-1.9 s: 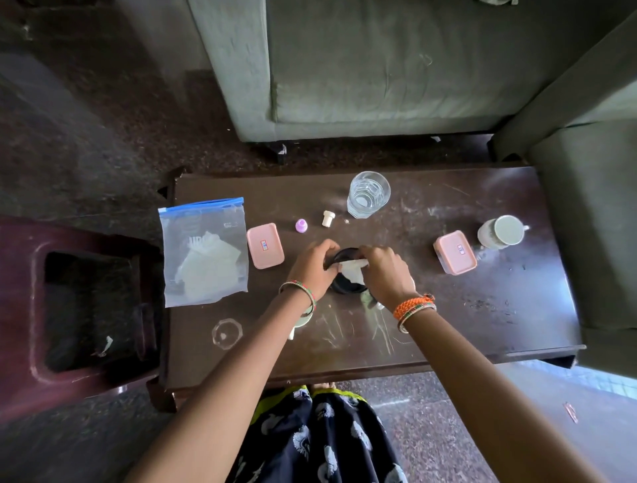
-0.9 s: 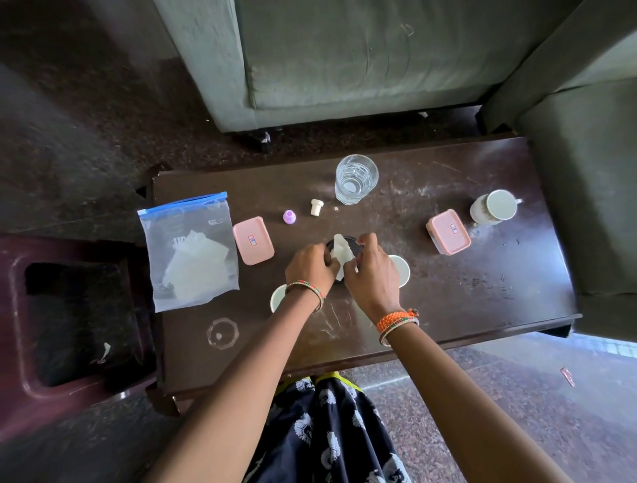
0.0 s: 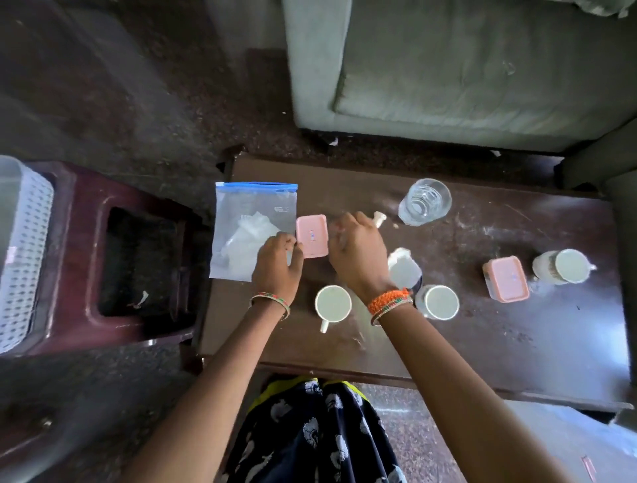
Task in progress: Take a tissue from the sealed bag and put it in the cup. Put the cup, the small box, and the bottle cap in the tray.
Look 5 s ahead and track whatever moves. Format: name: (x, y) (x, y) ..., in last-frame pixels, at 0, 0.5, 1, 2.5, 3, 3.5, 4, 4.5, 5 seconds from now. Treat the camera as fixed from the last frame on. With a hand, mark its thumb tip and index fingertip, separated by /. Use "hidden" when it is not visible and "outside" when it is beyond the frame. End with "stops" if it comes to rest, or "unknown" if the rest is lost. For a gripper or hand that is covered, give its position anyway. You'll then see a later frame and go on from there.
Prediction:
white tissue: (403, 269) (403, 269) (403, 269) (403, 269) (403, 269) (403, 269) (403, 269) (403, 269) (526, 231)
black mesh cup: (404, 281) (404, 281) (404, 281) (404, 281) (404, 281) (404, 281) (404, 281) (391, 279) (504, 240)
zip bag of tissues: (252, 229) (257, 229) (244, 221) (265, 255) (249, 226) (258, 229) (261, 238) stops
left hand: (298, 245)/(293, 243) (230, 224)/(214, 223) (213, 189)/(219, 195) (225, 247)/(224, 248) (214, 225)/(211, 232) (230, 242)/(229, 228) (258, 264)/(242, 244) (361, 272)/(371, 244) (405, 265)/(411, 234)
right hand: (341, 235)/(338, 229) (270, 251)/(264, 227) (267, 213)/(273, 183) (287, 215)/(303, 231) (259, 210)/(268, 175) (269, 221)/(262, 195) (312, 254)/(317, 224) (380, 296)/(420, 253) (495, 248)/(538, 236)

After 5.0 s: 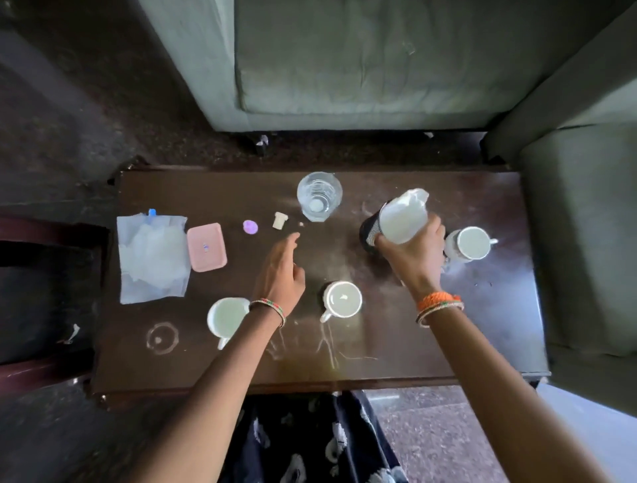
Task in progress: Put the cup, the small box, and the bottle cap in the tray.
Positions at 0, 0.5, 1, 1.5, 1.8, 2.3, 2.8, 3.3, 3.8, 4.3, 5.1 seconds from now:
white tissue: (403, 216) (391, 187) stops
black mesh cup: (390, 227) (385, 200) stops
small pink box: (408, 266) (408, 266) (412, 261) (391, 275) (383, 276) (345, 258) (332, 251) stops
white mug: (229, 319) (229, 319) (229, 319) (229, 319) (229, 319) (229, 319) (227, 320) (226, 321) outside outside outside
white mug: (342, 300) (342, 300) (342, 300) (342, 300) (342, 300) (342, 300) (340, 300) (310, 298) (20, 255) outside outside
left hand: (292, 268)/(296, 233) (323, 251)/(331, 231) (351, 280)/(351, 258) (364, 275)/(366, 261) (344, 270)/(347, 260) (221, 254)/(218, 260) (227, 297)/(228, 287) (209, 331)/(211, 339) outside outside outside
right hand: (376, 237)/(421, 219) (372, 211)/(410, 180) (399, 256)/(438, 218) (394, 300)/(409, 266) (388, 302)/(399, 268) (377, 260)/(370, 263) (346, 298)/(358, 294) (326, 294)/(325, 289) (46, 246)/(44, 270) outside outside

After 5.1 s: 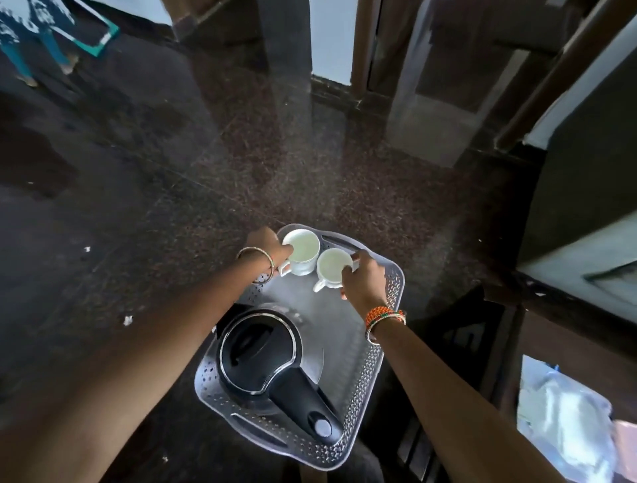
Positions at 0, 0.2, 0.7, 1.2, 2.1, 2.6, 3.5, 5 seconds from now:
small pink box: (626, 446) (626, 446) (626, 446) (626, 446) outside outside (365, 313) (370, 308)
small pink box: outside outside outside outside outside outside (442, 307) (374, 285)
left hand: (289, 251)/(282, 254) (285, 249)/(276, 253) (302, 229)/(295, 219) (606, 416)/(612, 400) outside/(635, 427) outside (381, 339)/(358, 306) (349, 286)/(350, 278)
right hand: (347, 268)/(348, 260) (346, 263)/(348, 258) (376, 258)/(381, 247) outside outside outside (476, 295)/(464, 288) (399, 266)/(392, 249)

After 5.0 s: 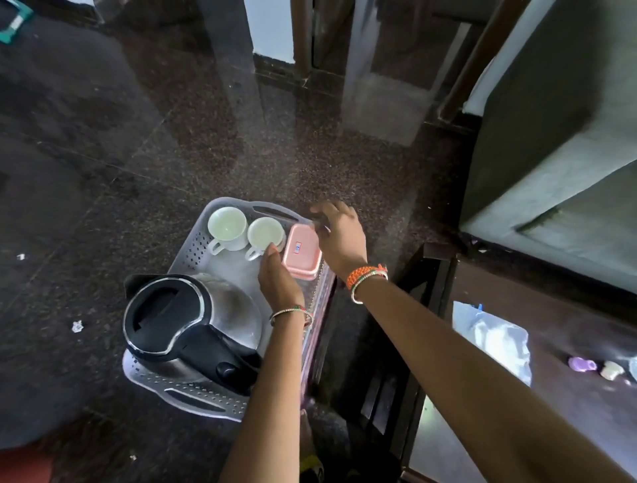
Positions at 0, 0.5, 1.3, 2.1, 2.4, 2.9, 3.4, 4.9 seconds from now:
white mug: outside outside outside outside outside outside (445, 310) (233, 265)
small purple bottle: (581, 364) (581, 364) (581, 364) (581, 364) (581, 364) (578, 406) (375, 322) (284, 308)
left hand: (274, 250)/(277, 244) (558, 367)/(564, 369) outside (599, 457)/(595, 438) (597, 381)/(594, 346) (578, 413)/(576, 416) (374, 332)/(371, 335) (290, 313)/(282, 304)
right hand: (322, 226)/(314, 210) (577, 390)/(572, 376) outside outside outside outside (468, 331)/(465, 336) (252, 272)/(256, 265)

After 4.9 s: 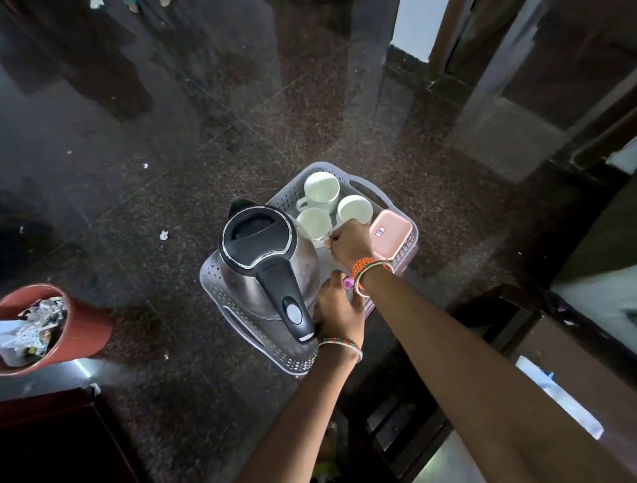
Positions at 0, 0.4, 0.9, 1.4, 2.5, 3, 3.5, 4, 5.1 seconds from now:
small purple bottle: (348, 283) (348, 279) (353, 271) (344, 270) stops
small cream bottle cap: outside outside outside outside hidden outside (547, 409) (354, 268) (351, 289)
left hand: (353, 289)/(348, 278) (355, 283)/(348, 279) (339, 291)/(349, 274) (351, 318)/(359, 302) outside outside (454, 404)/(470, 380) (349, 326)/(349, 293) (346, 335)/(344, 315)
right hand: (329, 240)/(334, 235) (370, 278)/(355, 272) (355, 269)/(348, 267) (377, 294)/(363, 270) outside outside (553, 418)/(546, 418) (348, 276)/(356, 266) (353, 280)/(344, 259)

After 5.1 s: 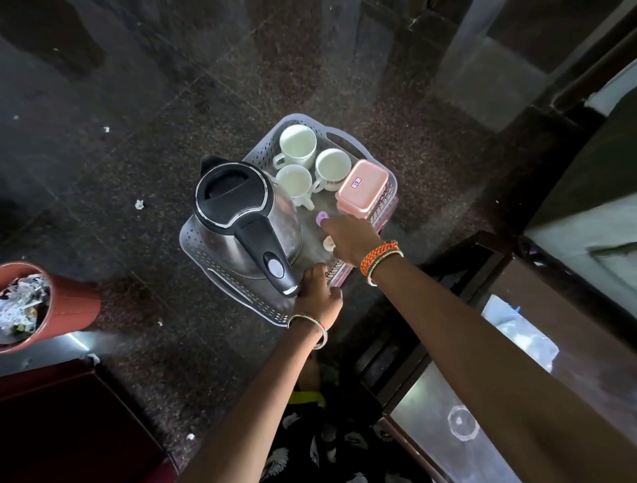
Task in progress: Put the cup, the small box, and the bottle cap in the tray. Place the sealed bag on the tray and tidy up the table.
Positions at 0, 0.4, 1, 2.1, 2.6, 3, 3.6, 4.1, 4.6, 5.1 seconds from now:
zip bag of tissues: (521, 334) (521, 334) (546, 371) (378, 191) (299, 148) (287, 151) (285, 150) (337, 177) hidden hidden
left hand: (330, 287)/(328, 268) (422, 310)/(435, 293) (528, 361)/(517, 358) (345, 203)/(324, 189) (334, 190)/(305, 163) (345, 201)/(307, 174) (350, 209)/(314, 175) (472, 334)/(473, 295) outside outside
right hand: (335, 234)/(325, 215) (526, 351)/(529, 335) (561, 397)/(548, 390) (399, 171)/(392, 172) (309, 130)/(312, 118) (300, 136)/(289, 107) (305, 151)/(295, 120) (530, 374)/(546, 351) outside outside

